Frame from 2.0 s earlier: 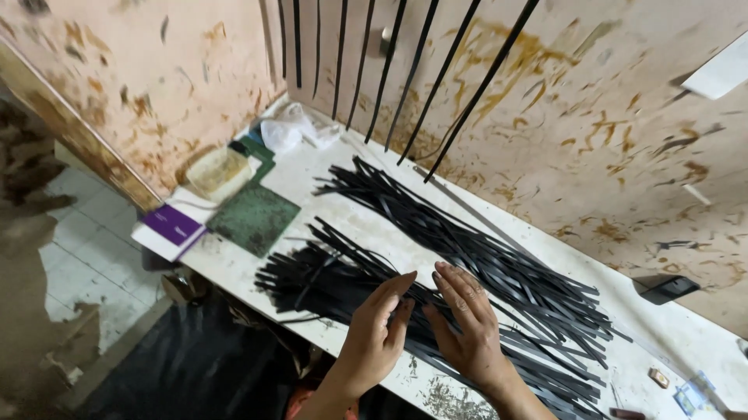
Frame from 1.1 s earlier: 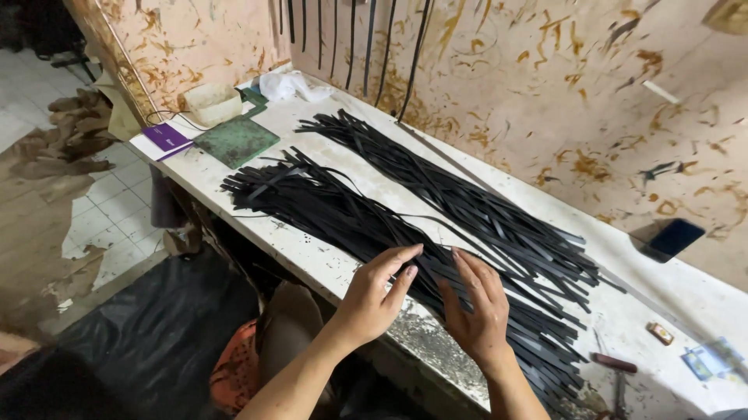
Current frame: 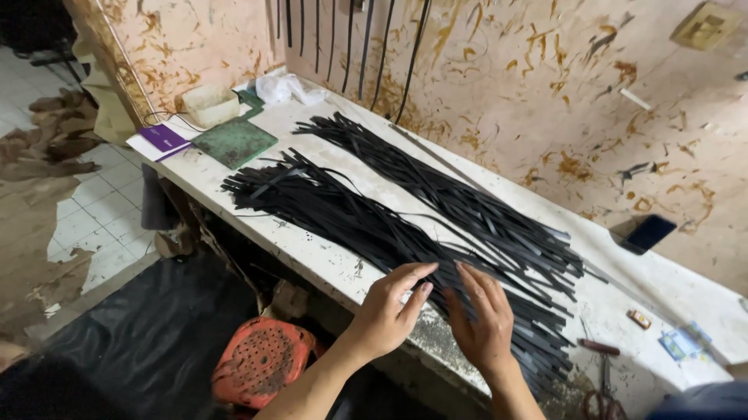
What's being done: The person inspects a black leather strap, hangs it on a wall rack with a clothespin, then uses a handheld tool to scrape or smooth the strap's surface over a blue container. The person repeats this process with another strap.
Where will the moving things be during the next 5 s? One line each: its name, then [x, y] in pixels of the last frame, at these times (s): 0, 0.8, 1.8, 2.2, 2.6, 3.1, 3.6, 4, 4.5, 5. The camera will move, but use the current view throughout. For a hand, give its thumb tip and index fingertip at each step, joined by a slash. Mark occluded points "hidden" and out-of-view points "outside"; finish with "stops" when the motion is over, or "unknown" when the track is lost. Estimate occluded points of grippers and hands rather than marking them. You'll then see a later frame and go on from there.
black leather strap: hidden hidden hidden hidden [497, 280] [551, 270] [641, 282] [718, 336] outside outside
left hand: [427, 286]/[437, 264] [422, 291]/[434, 275] [547, 251]/[550, 245] [547, 250]/[547, 244] [549, 255]/[547, 251] [561, 241]/[565, 234] [633, 272]/[638, 271] [704, 320]/[714, 321] outside outside
right hand: [448, 291]/[454, 267] [463, 303]/[473, 288] [539, 273]/[539, 264] [503, 285]/[504, 281] [491, 284]/[492, 280] [537, 267]/[538, 265] [648, 288]/[649, 285] [733, 356]/[740, 348] outside outside

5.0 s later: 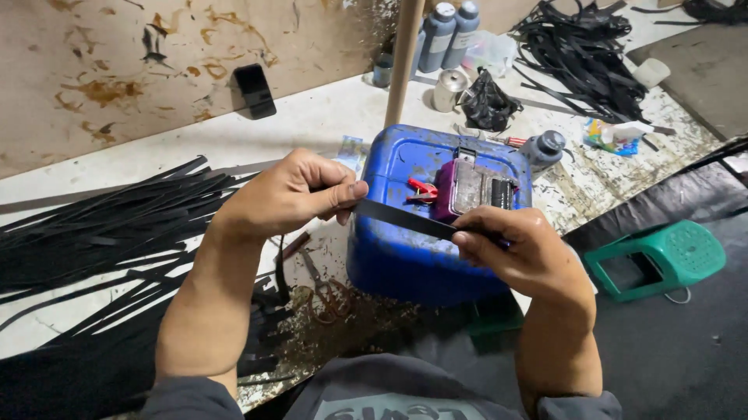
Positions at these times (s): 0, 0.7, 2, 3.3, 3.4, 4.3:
black leather strap: [392, 216] [455, 186] hidden [551, 191] [568, 183] [584, 168]
left hand: [369, 190]/[350, 224] [449, 166]/[442, 171] [540, 143]/[526, 140] [582, 187]/[581, 181] [591, 181]/[590, 176] [610, 161]/[608, 153]
right hand: [458, 235]/[450, 234] [480, 204]/[472, 195] [539, 173]/[556, 194] [584, 189]/[581, 192] [566, 193]/[563, 198] [526, 239]/[529, 241]

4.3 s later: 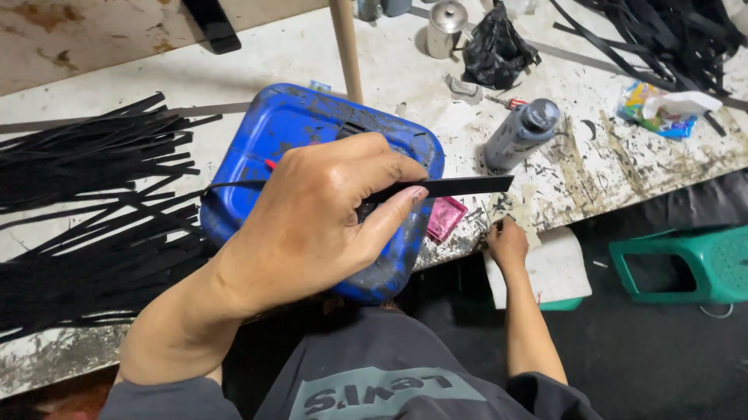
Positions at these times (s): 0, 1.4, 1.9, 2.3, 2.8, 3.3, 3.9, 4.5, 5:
black leather strap: [380, 196] [219, 172] [217, 170] [219, 169] [211, 170] [203, 166] [253, 166] [243, 166] [294, 184]
small thin metal pin: hidden [430, 206] hidden hidden hidden [435, 228] [472, 210] hidden hidden
left hand: [418, 191]/[424, 177] [380, 188]/[385, 179] [371, 192]/[378, 184] [368, 193]/[381, 185] [366, 196]/[373, 188] [365, 202]/[376, 191] [399, 224]/[412, 216] [386, 221]/[396, 211] [311, 193]/[320, 183]
right hand: [494, 226]/[498, 229] [434, 216]/[432, 209] [420, 226]/[416, 218] [426, 222]/[422, 213] [415, 229]/[415, 225] [445, 244]/[449, 232] [469, 214]/[473, 211] [449, 206]/[453, 208] [502, 186]/[503, 186]

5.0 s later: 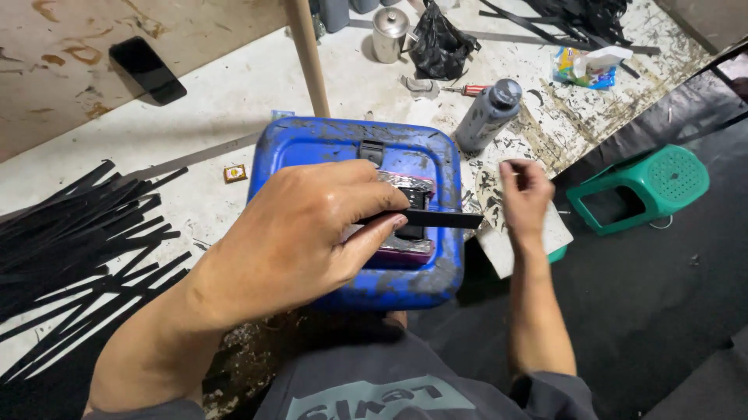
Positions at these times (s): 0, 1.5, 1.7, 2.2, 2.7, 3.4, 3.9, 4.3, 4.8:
black leather strap: [380, 217] [298, 156] [300, 156] [300, 157] [387, 198] [360, 201] [386, 201] [407, 202] [405, 202]
left hand: [402, 220]/[405, 209] [401, 191]/[408, 201] [406, 190]/[411, 203] [402, 196]/[409, 198] [375, 202]/[362, 195] [341, 205]/[347, 196] [359, 201]/[367, 201] [379, 200]/[387, 204] [383, 202]/[392, 206]
right hand: [500, 167]/[501, 167] [437, 199]/[435, 216] [442, 203]/[439, 222] [432, 197]/[429, 212] [402, 205]/[401, 200] [396, 206]/[403, 199] [421, 206]/[422, 205] [439, 211]/[439, 210] [425, 203]/[426, 202]

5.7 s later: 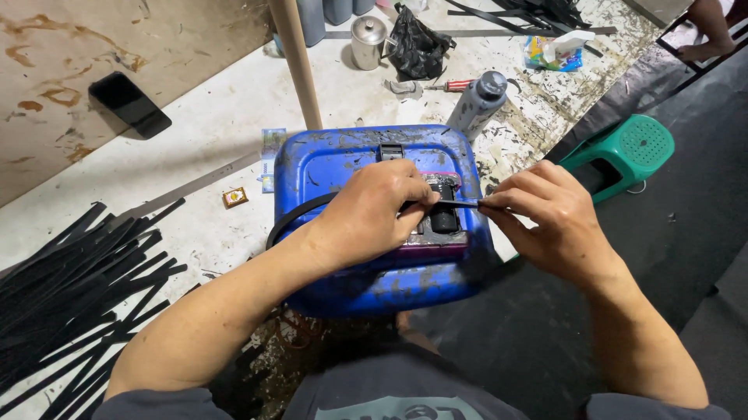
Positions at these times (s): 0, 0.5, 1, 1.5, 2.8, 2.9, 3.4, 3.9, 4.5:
right hand: [479, 205]/[485, 208] [465, 203]/[469, 204] [457, 202]/[457, 206] [479, 205]/[479, 205] [473, 205]/[478, 202] [459, 202]/[462, 200] [485, 205]/[487, 203] [487, 205]/[490, 204] [480, 204]/[485, 203]

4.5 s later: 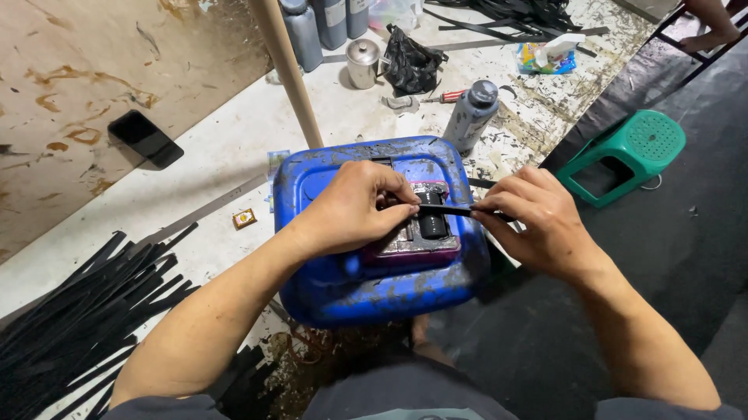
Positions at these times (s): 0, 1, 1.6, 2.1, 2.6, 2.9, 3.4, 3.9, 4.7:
black leather strap: [443, 209] [418, 203] [439, 201] [443, 201] [439, 201] [452, 201] [442, 203] [436, 201] [435, 200]
right hand: [471, 210]/[475, 209] [432, 202]/[441, 202] [451, 200]/[455, 202] [473, 202]/[475, 199] [458, 203]/[463, 203] [483, 208]/[488, 207] [460, 204]/[463, 204] [451, 202]/[455, 201] [451, 203]/[449, 200]

